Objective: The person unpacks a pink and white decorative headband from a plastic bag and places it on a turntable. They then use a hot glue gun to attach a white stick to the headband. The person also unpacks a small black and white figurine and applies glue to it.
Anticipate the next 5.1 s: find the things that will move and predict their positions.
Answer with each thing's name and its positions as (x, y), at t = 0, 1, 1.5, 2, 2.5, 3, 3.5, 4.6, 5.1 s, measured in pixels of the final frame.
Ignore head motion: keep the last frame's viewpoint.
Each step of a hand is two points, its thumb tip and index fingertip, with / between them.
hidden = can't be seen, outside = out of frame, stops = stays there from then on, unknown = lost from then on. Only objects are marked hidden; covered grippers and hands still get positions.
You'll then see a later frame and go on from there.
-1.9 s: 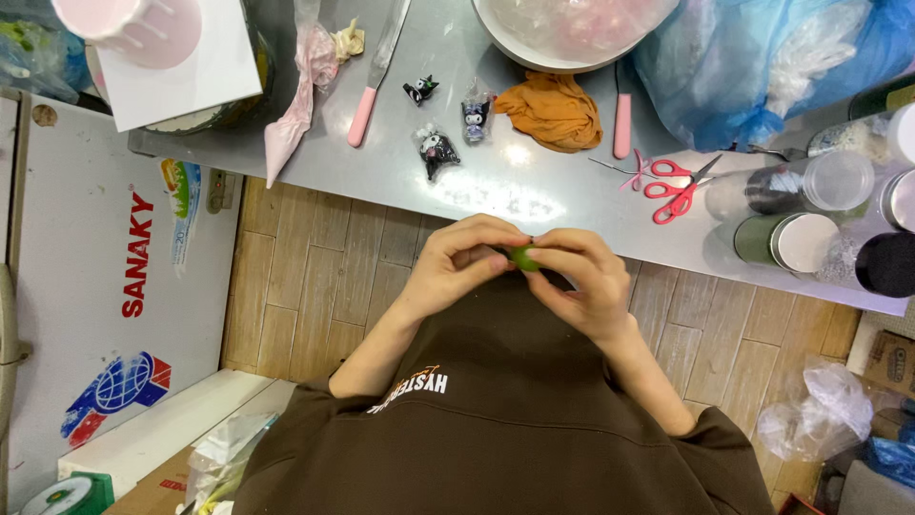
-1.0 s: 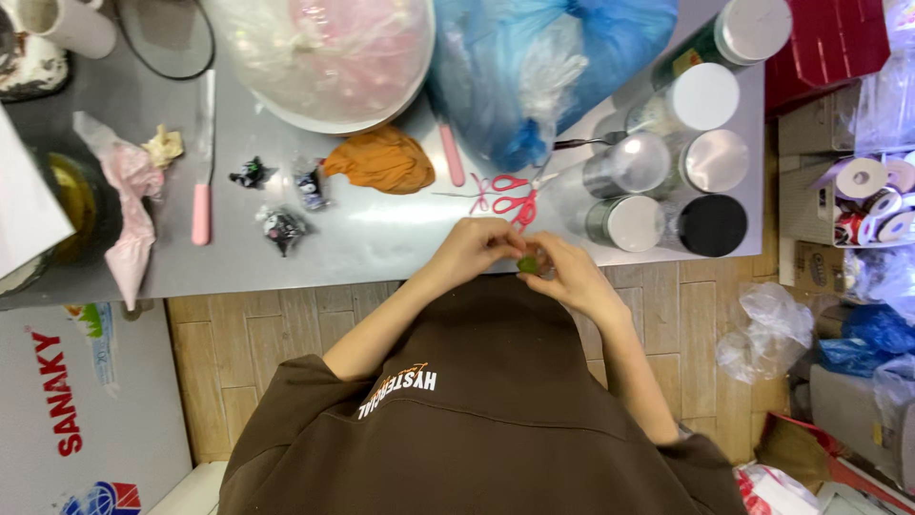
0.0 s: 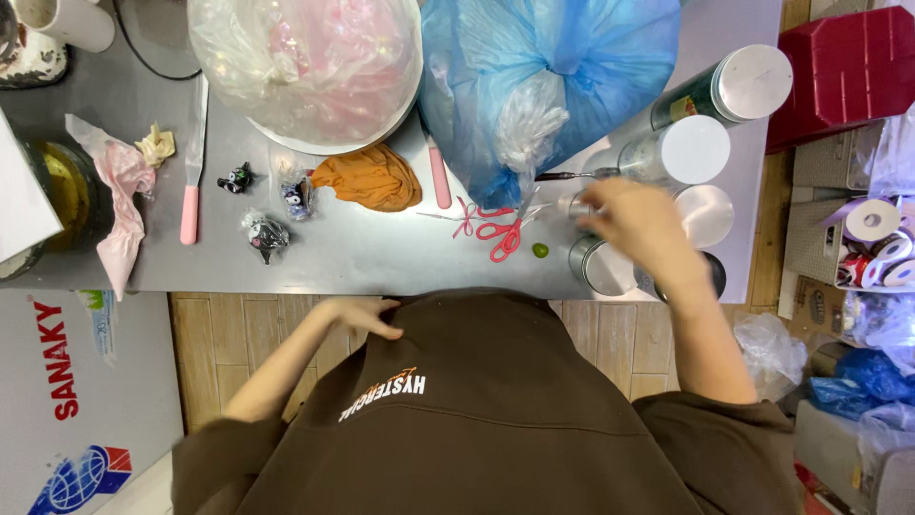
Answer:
large blue plastic bag: (546, 83) (546, 83) (546, 83) (541, 87) (542, 77) (538, 85) (541, 78) (553, 60) (558, 71)
left hand: (400, 337)/(395, 304) (466, 288)/(472, 262) (477, 269)/(485, 243) (550, 83)/(535, 54) (553, 78)/(552, 60) (539, 100)/(542, 80) (555, 136)/(571, 109) (457, 59)/(474, 32) outside
right hand: (579, 223)/(586, 204) outside (530, 198)/(520, 185) (561, 77)/(566, 58) (585, 25)/outside (578, 35)/(586, 0) (616, 28)/(611, 25) (604, 73)/(607, 33) (631, 62)/outside

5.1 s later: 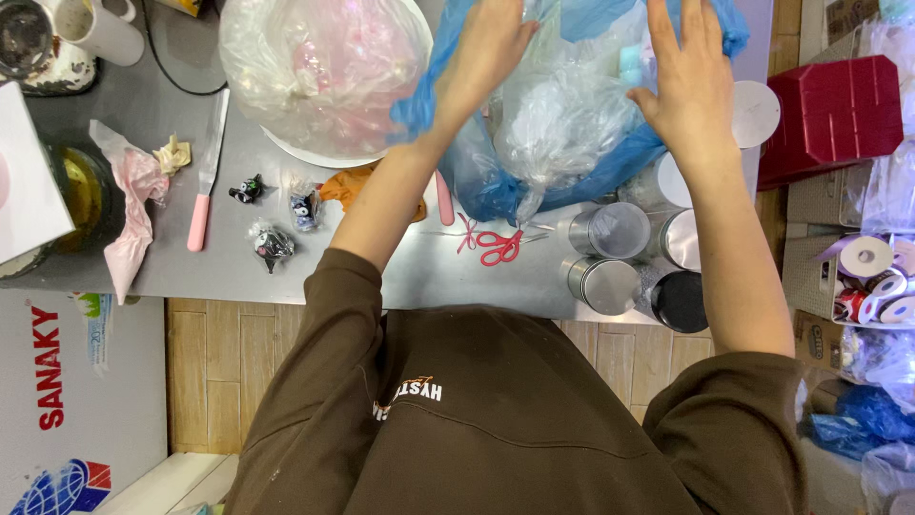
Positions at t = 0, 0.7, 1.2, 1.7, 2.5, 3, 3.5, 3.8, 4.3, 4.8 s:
large blue plastic bag: (565, 100) (567, 104) (562, 108) (567, 116) (574, 127) stops
clear bag of white decorations: (560, 122) (560, 122) (560, 122) (531, 192) (573, 172) (570, 224) (591, 214) (602, 225) stops
clear packet of white toppers: hidden (514, 65) (422, 182) (427, 231) (432, 288) stops
pink and white pom-pom headband: hidden hidden hidden hidden (484, 149) (507, 165) (499, 105) (564, 122) (638, 103) (503, 316)
clear plastic wrapper: hidden hidden hidden hidden hidden hidden (497, 137) (560, 149) (639, 112) (501, 315)
left hand: (527, 21)/outside (503, 60)/(513, 48) (386, 131)/(404, 128) (493, 228)/(482, 221) (455, 149)/(489, 102) (488, 155)/(487, 142) (444, 92)/(455, 84) (510, 122)/(511, 97) (513, 118)/(507, 115) (492, 157)/(501, 129)
right hand: (634, 96)/outside (489, 87)/(507, 36) (487, 97)/(495, 49) (526, 211)/(517, 179) (619, 132)/(601, 117) (562, 153)/(587, 109) (569, 202)/(594, 145) (537, 129)/(551, 91) (634, 98)/(628, 90) (523, 284)/(519, 251)

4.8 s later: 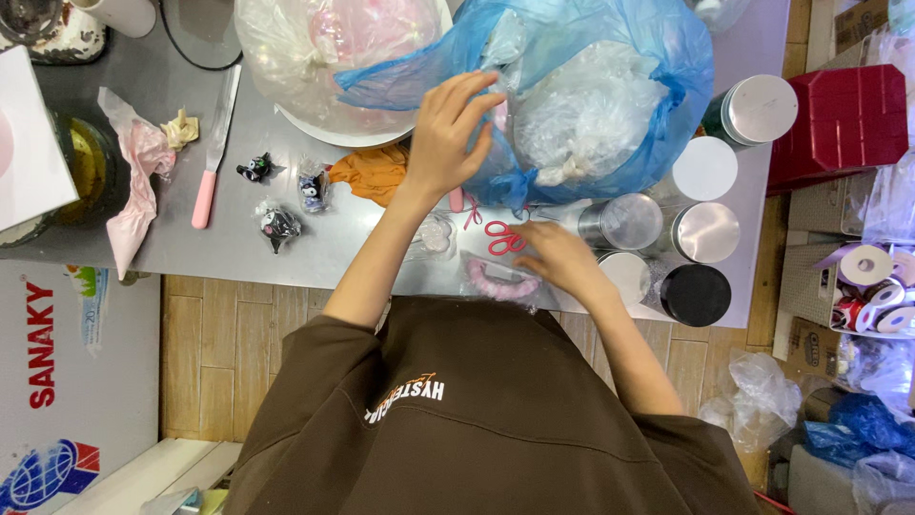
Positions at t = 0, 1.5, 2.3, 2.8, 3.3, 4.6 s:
large blue plastic bag: (579, 93) (558, 103) (556, 109) (555, 91) (551, 100) (565, 95)
left hand: (486, 129)/(495, 99) (479, 118)/(530, 85) (544, 87)/(558, 84) (517, 4)/(518, 15) (556, 62)/(558, 53) (584, 51)/(587, 53)
right hand: (514, 261)/(511, 227) (611, 123)/(640, 77) (573, 85)/(574, 84) (586, 167)/(605, 168) (584, 86)/(577, 50) (593, 62)/(588, 47)

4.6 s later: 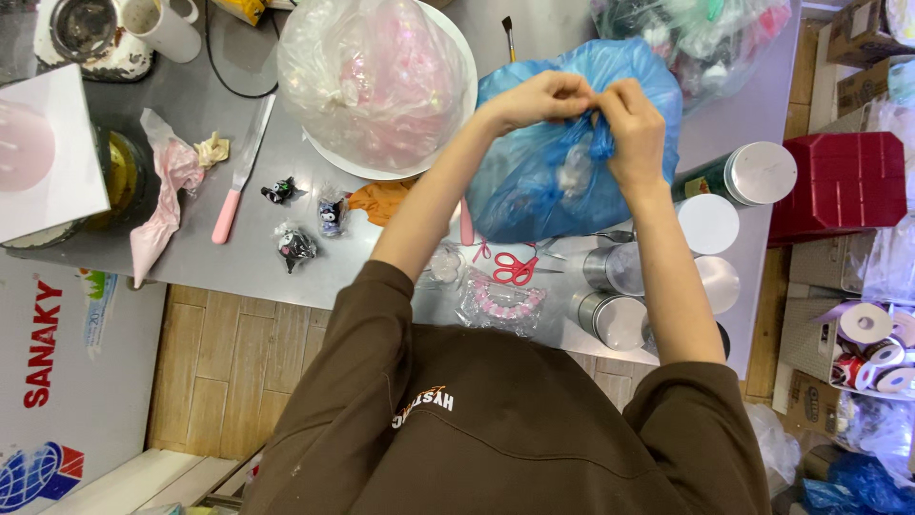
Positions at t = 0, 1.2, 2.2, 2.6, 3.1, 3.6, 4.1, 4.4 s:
large blue plastic bag: (572, 143) (602, 145) stops
large translucent bag of pink baubles: (372, 83) (372, 83) (412, 65) (430, 72) (448, 81) stops
small packet of pink baubles: hidden hidden (431, 55) (345, 21) (315, 78) (300, 178) (302, 188) (298, 214)
right hand: (599, 118)/(595, 106) (510, 181)/(508, 162) (446, 34)/(447, 43) (486, 45)/(484, 65) (319, 118)/(359, 65) (291, 192)/(325, 152) (284, 197)/(339, 145) (284, 229)/(333, 180)

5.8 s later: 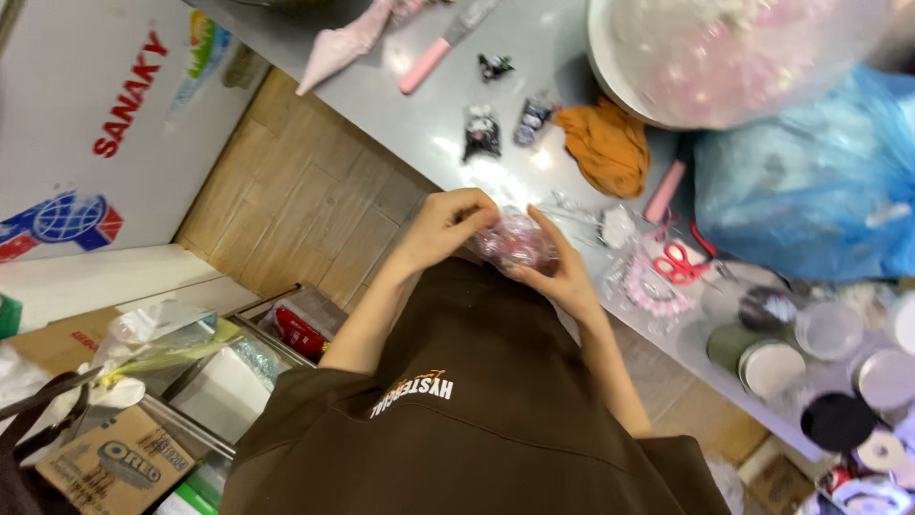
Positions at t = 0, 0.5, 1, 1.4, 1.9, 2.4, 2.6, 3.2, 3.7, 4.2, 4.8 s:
pink and white pom-pom headband: (650, 290) (650, 290) (633, 288) (675, 225) (649, 152) (558, 89) (550, 94) (514, 110) (489, 115) (514, 130) (545, 76)
clear plastic wrapper: (646, 293) (646, 293) (633, 290) (675, 235) (626, 167) (527, 78) (518, 76) (477, 59) (460, 64) (451, 30) outside
small packet of pink baubles: (512, 240) (605, 264) (699, 210) stops
thin white stick: hidden hidden hidden hidden (680, 143) (558, 26) hidden hidden hidden hidden hidden
left hand: (490, 221)/(489, 221) (604, 234)/(603, 223) (627, 303)/(657, 301) (648, 241)/(663, 224) (531, 134)/(544, 142) (449, 34)/(465, 10) (448, 23)/(466, 11) outside outside outside outside
right hand: (514, 275)/(526, 219) (604, 281)/(624, 249) (694, 288)/(735, 278) (689, 318)/(704, 300) (653, 147)/(660, 131) (536, 31)/(542, 22) (524, 37)/(535, 24) (564, 67)/(551, 22) (509, 49)/(518, 41) (580, 61)/(583, 86) (565, 25)/(590, 32)

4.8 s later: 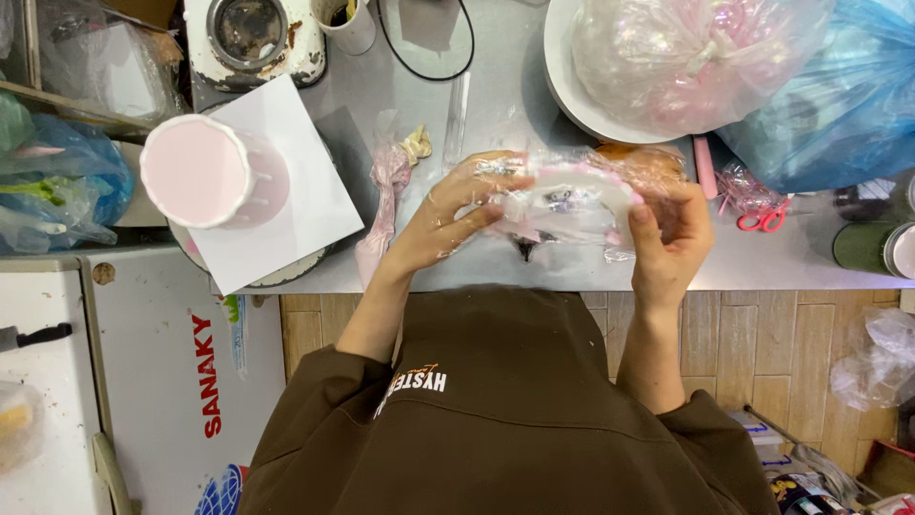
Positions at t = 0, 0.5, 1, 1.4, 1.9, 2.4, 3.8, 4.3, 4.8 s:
pink and white pom-pom headband: (575, 189) (576, 191) (561, 192) (552, 195) (545, 201) (434, 149) (546, 109) (577, 76) (597, 46)
clear plastic wrapper: (565, 203) (571, 210) (567, 215) (557, 211) (556, 222) (593, 231) (554, 231) stops
thin white stick: hidden hidden hidden hidden (542, 233) (442, 171) (553, 133) (648, 90) (580, 131)
left hand: (502, 224)/(513, 187) (525, 257)/(525, 221) (516, 247)/(524, 214) (513, 233)/(507, 179) (519, 243)/(516, 194) (418, 183)/(419, 190) (530, 147)/(537, 147) (554, 122)/(565, 113) (528, 83)/(567, 115)
right hand: (640, 205)/(653, 191) (634, 205)/(660, 185) (621, 217)/(651, 211) (610, 222)/(640, 216) (606, 233)/(635, 225) (638, 220)/(649, 208) unknown

